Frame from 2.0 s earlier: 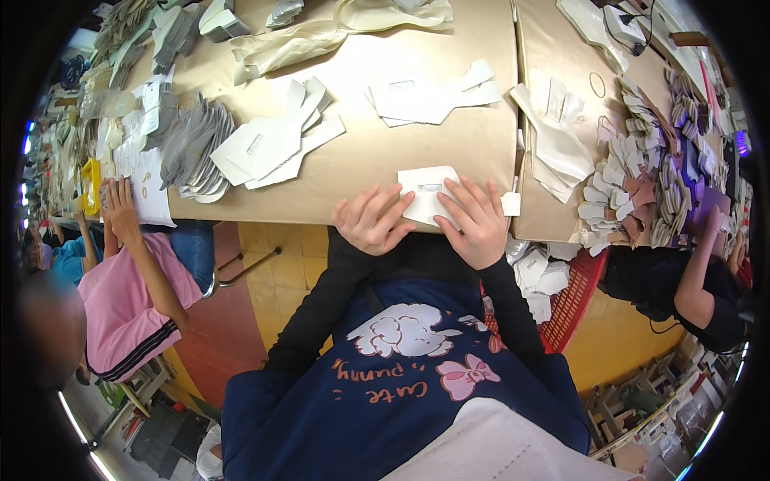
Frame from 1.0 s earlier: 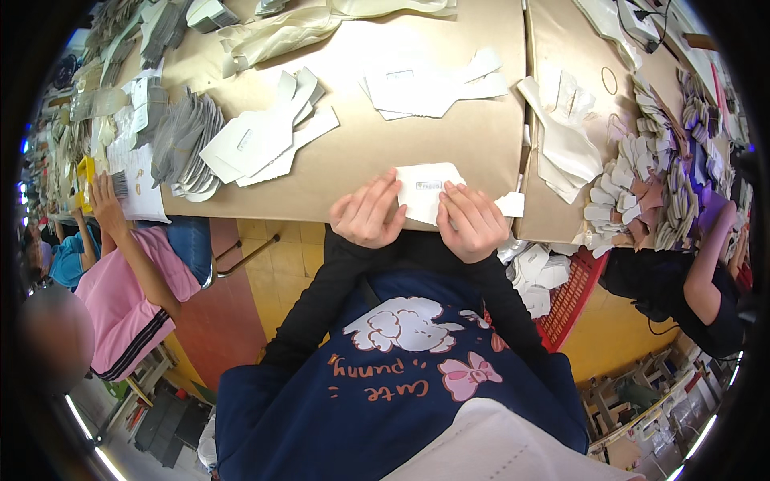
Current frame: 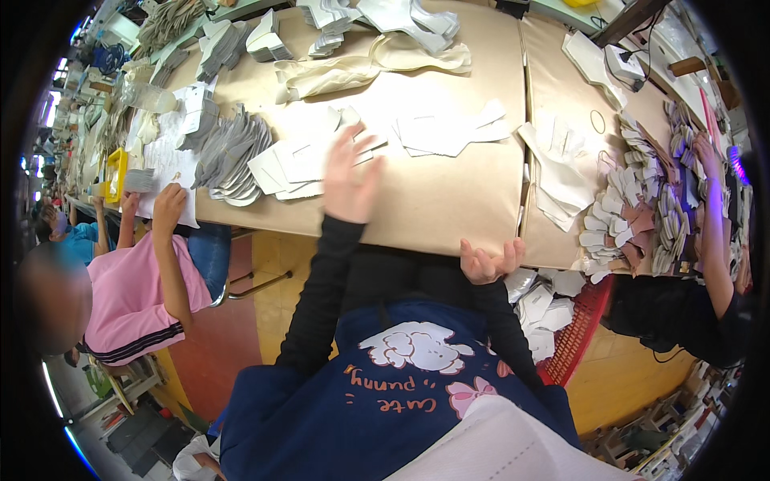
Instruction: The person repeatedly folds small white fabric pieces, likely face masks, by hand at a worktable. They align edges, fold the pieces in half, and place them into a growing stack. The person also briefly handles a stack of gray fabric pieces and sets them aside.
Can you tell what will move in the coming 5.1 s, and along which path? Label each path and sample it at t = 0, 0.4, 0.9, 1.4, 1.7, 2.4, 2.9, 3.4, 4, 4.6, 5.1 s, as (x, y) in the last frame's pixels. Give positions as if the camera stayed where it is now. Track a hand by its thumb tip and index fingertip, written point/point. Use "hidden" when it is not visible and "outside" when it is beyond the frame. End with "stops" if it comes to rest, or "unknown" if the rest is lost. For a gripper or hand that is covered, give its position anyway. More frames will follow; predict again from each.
white fabric piece with label window: (436, 132) (445, 129) (450, 211) (449, 214) (448, 215) (450, 211) (453, 211) (452, 223) stops
left hand: (377, 162)/(363, 134) (432, 150)/(434, 125) (429, 251)/(429, 228) (425, 234)/(430, 226) (424, 235)/(429, 227) (426, 230)/(430, 223) (426, 226)/(431, 219) (436, 240)/(440, 221) (433, 230)/(438, 222) stops
right hand: (461, 237)/(473, 251) (464, 232)/(472, 237) (448, 253)/(459, 231) (453, 237)/(453, 224) (457, 237)/(454, 225) (459, 232)/(454, 221) (464, 226)/(475, 200) (470, 232)/(467, 220) stops

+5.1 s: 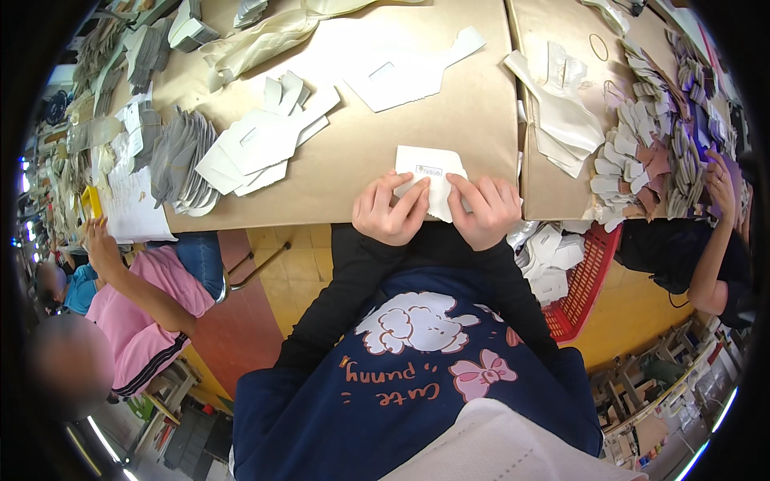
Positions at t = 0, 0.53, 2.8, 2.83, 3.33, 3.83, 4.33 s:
left hand: (417, 188)/(423, 178) (418, 186)/(422, 176) (417, 191)/(422, 180) (417, 191)/(422, 180) (417, 187)/(422, 176) (418, 188)/(422, 175) (403, 184)/(393, 171)
right hand: (460, 186)/(454, 175) (460, 183)/(453, 175) (462, 188)/(459, 179) (462, 188)/(459, 179) (463, 183)/(458, 175) (463, 183)/(458, 175) (469, 210)/(479, 223)

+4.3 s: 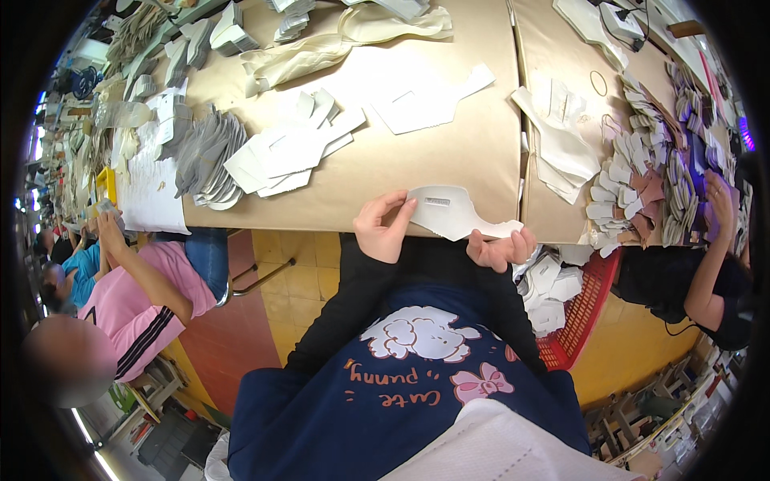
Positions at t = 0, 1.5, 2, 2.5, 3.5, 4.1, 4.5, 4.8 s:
white fabric piece with label window: (448, 213) (283, 146) stops
white fabric piece with label window: (416, 108) (416, 108) (438, 206) (438, 205) (438, 204) (464, 217) (443, 206) (439, 201)
left hand: (413, 204)/(405, 191) (401, 198)/(393, 166) (418, 217)/(417, 205) (407, 210)/(409, 206) (413, 205)/(400, 180) (446, 244)/(452, 230) (420, 223)/(427, 215) (420, 221)/(422, 216)
right hand: (473, 231)/(481, 242) (491, 244)/(508, 249) (457, 211)/(457, 199) (462, 209)/(460, 202) (460, 209)/(463, 204) (452, 232)/(455, 226) (425, 240)/(425, 232) (417, 234)/(421, 227)

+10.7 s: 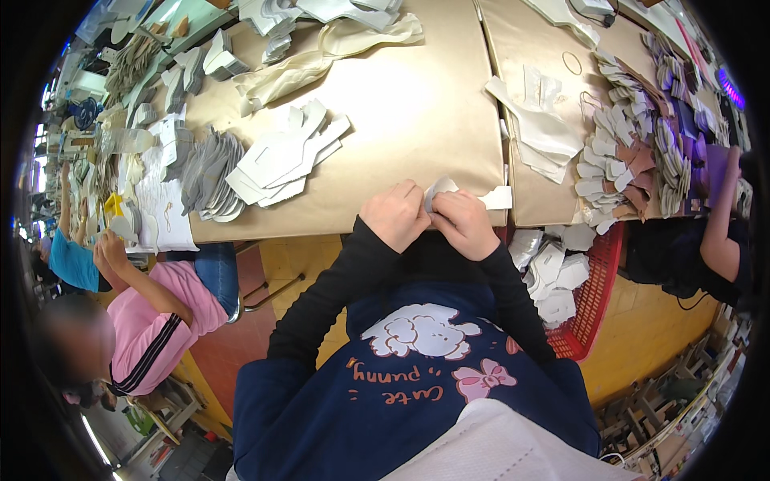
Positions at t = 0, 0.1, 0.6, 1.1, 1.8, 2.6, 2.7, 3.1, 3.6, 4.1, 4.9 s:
white fabric piece with label window: (440, 190) (439, 190) (431, 200) (438, 198) (449, 213) (489, 165) stops
small white printed label: hidden hidden hidden hidden (382, 177) (416, 194) (417, 203) (422, 212) (438, 223) (498, 222) (453, 215)
small cream adhesive patch: hidden hidden hidden hidden (384, 181) (417, 197) (419, 193) (428, 199) (423, 216) (428, 192) (420, 191)
left hand: (420, 206)/(414, 204) (418, 207)/(411, 205) (394, 188)/(391, 178) (422, 204)/(419, 201) (361, 167)/(366, 167) (397, 193)/(397, 183) (403, 198)/(402, 184) (410, 213)/(411, 190) (408, 211)/(398, 194) (410, 192)/(413, 188) (435, 232)/(431, 208)
right hand: (433, 217)/(439, 214) (432, 215)/(436, 214) (430, 219)/(437, 217) (427, 218)/(438, 215) (462, 228)/(454, 217) (430, 210)/(440, 206) (410, 220)/(427, 212) (419, 221)/(433, 221) (448, 222)/(450, 225) (518, 222)/(511, 227) (439, 224)/(439, 218)

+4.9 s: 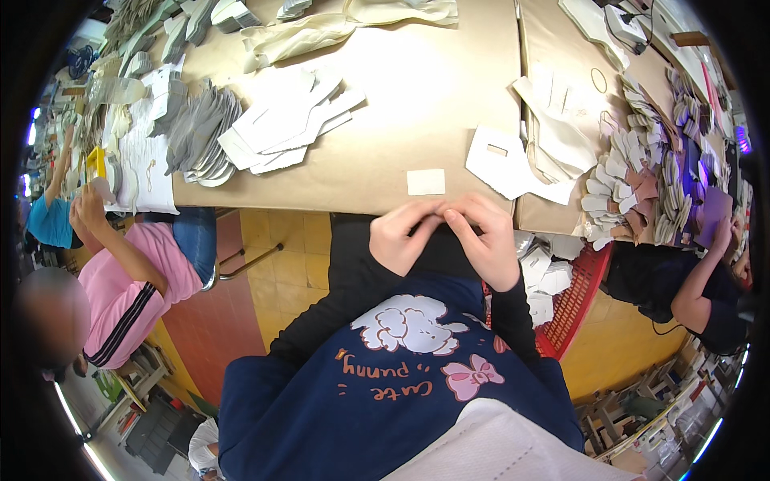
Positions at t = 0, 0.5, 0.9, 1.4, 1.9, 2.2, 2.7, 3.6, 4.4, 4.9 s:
small white printed label: (458, 209) (429, 200) (429, 198) (428, 188) stops
left hand: (438, 223)/(438, 198) (412, 198)/(420, 195) (413, 197)/(411, 195) (414, 185)/(407, 183) (414, 185)/(405, 186) (414, 184)/(405, 188) (415, 184)/(405, 188) (412, 209)/(423, 188) (411, 199)/(416, 177) (409, 191)/(410, 180)
right hand: (446, 216)/(446, 210) (443, 199)/(440, 196) (440, 201)/(440, 203) (442, 192)/(447, 194) (442, 186)/(449, 191) (441, 185)/(449, 191) (441, 184)/(449, 191) (436, 212)/(432, 181) (434, 216)/(441, 179) (446, 213)/(445, 198)

